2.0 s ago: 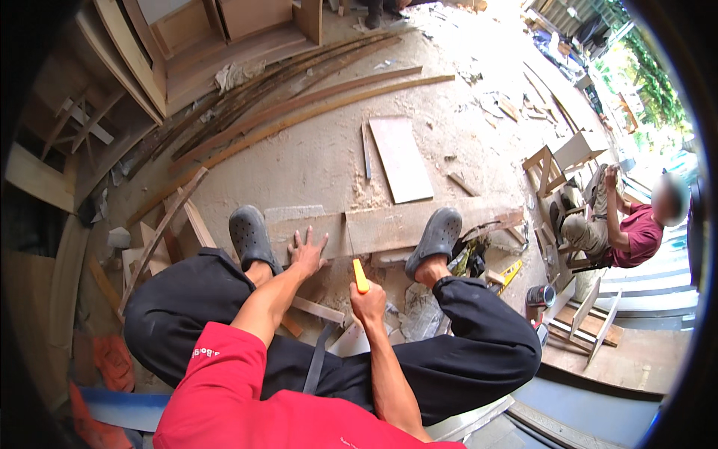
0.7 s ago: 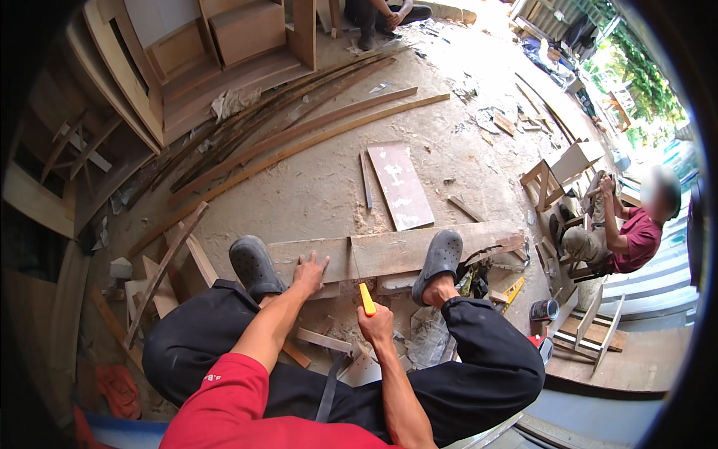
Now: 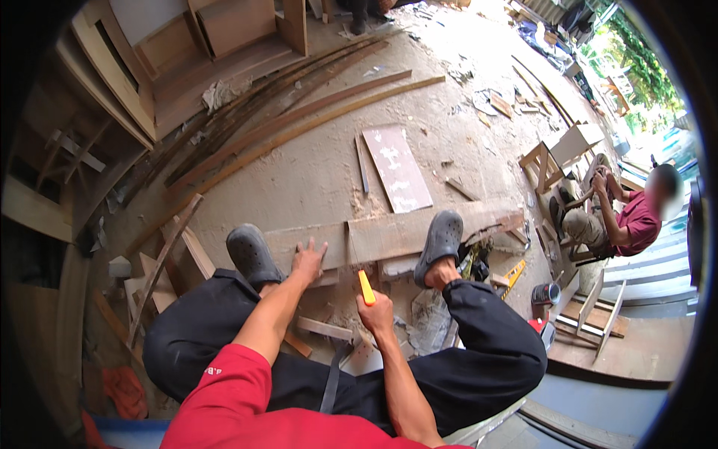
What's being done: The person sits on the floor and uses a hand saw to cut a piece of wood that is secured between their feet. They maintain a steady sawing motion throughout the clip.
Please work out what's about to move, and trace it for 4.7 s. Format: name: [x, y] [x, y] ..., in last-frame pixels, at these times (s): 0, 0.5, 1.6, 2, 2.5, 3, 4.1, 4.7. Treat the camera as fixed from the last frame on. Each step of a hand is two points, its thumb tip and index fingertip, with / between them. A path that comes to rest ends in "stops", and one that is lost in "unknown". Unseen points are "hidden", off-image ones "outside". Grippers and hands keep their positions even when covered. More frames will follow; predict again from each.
hand saw with yellow-orange handle: [361, 273] [359, 271] [364, 266] [363, 265] [370, 271] [371, 285] [367, 273] [367, 279]
left hand: [318, 274]/[325, 245] [319, 272]/[326, 242] [334, 231]/[326, 219] [338, 228]/[330, 224] [338, 228]/[332, 226] [335, 227]/[329, 225] stops
right hand: [359, 295]/[365, 302] [357, 292]/[362, 297] [362, 289]/[368, 301] [358, 287]/[366, 304] [367, 294]/[373, 308] [366, 307]/[371, 316] [367, 303]/[370, 310] [363, 300]/[367, 310]

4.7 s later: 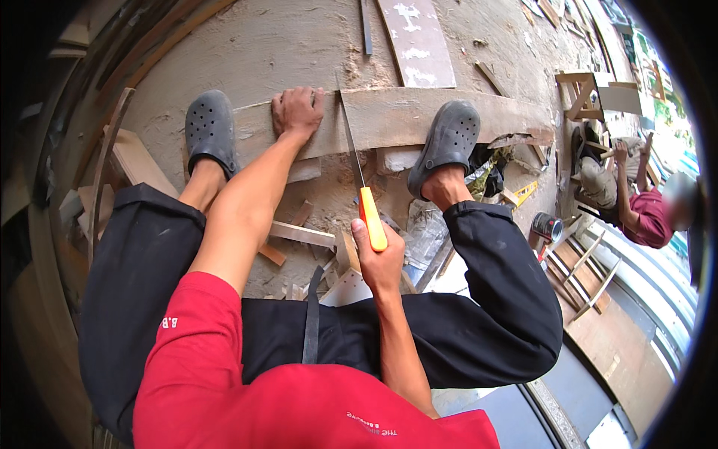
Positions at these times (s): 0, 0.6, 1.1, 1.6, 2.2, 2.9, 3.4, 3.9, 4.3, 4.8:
hand saw with yellow-orange handle: [363, 189] [370, 177] [365, 187] [361, 177] [366, 224] [356, 176] [369, 219] [363, 189] [362, 185] [368, 177]
right hand: [356, 223]/[360, 234] [367, 217]/[374, 228] [360, 232]/[365, 236] [357, 219]/[360, 227] [361, 257]/[367, 253] [352, 220]/[359, 228] [364, 249]/[368, 250] [363, 226]/[365, 232] [361, 234]/[363, 239] [366, 217]/[370, 227]

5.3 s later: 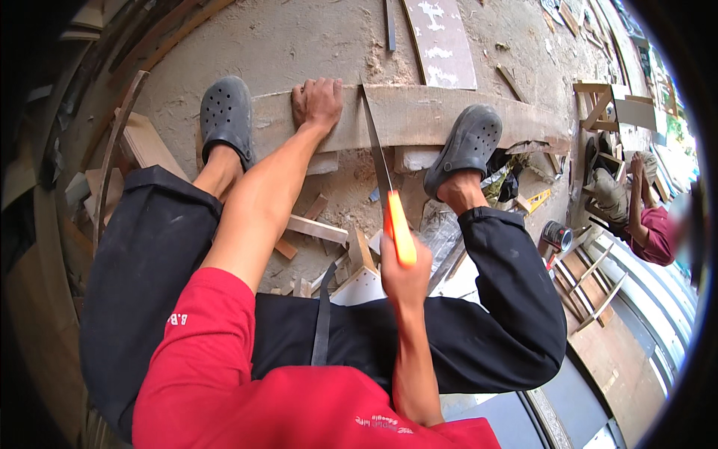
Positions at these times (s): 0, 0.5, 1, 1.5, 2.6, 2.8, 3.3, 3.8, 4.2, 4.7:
hand saw with yellow-orange handle: [390, 192] [384, 185] [377, 146] [378, 166] [382, 204] [377, 182] [380, 161] [420, 195] [424, 193] [442, 193]
left hand: [340, 80]/[332, 86] [337, 87]/[330, 91] [336, 97]/[329, 87] [339, 128]/[333, 90] [335, 136]/[335, 88] [335, 134]/[337, 86] unknown
right hand: [382, 230]/[386, 238] [375, 227]/[377, 230] [369, 181]/[372, 191] [371, 205]/[375, 212] [375, 240]/[379, 245] [371, 223]/[374, 229] [374, 199]/[377, 208] [411, 234]/[411, 245] [421, 234]/[417, 245] [433, 231]/[428, 244]

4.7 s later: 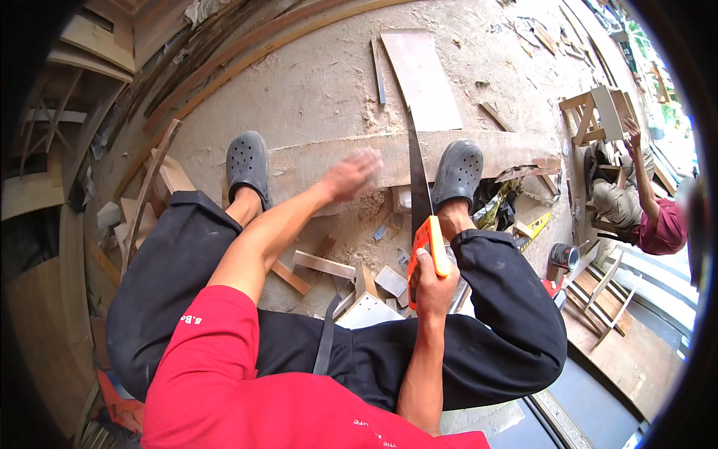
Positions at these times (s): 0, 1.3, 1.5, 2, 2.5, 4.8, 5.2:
hand saw with yellow-orange handle: [425, 218] [378, 202] [377, 193] [376, 202] [375, 211] [372, 200] [372, 211]
left hand: [372, 185]/[380, 163] [349, 152]/[339, 135] [346, 163]/[339, 134] [339, 185]/[338, 137] [339, 185]/[336, 139] unknown
right hand: [420, 251]/[418, 263] [375, 233]/[380, 242] [375, 223]/[379, 234] [372, 235]/[381, 243] [371, 242]/[377, 249] [368, 232]/[372, 238] [371, 246]/[378, 254]

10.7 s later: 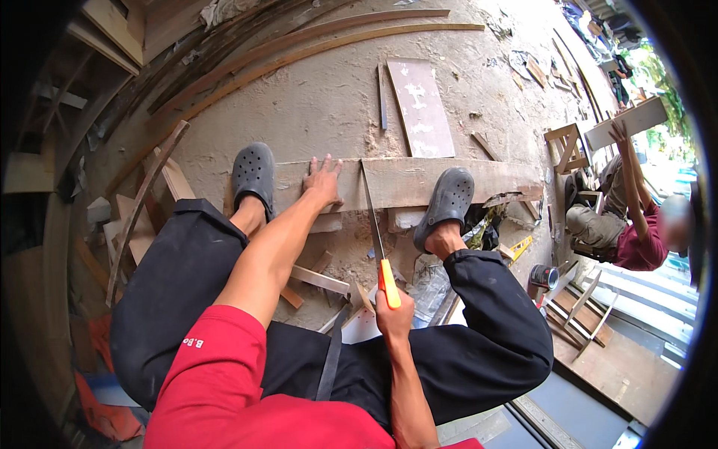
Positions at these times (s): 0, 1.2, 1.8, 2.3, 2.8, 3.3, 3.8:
hand saw with yellow-orange handle: [383, 258] [382, 239] [376, 233] [381, 222] [378, 221] [382, 225] [384, 223]
left hand: [343, 205]/[343, 160] [328, 210]/[337, 161] unknown
right hand: [381, 282]/[382, 288] [377, 270]/[379, 277] [370, 257]/[373, 264] [377, 254]/[379, 263] [375, 254]/[377, 264] [379, 256]/[381, 265] [381, 259]/[382, 267]

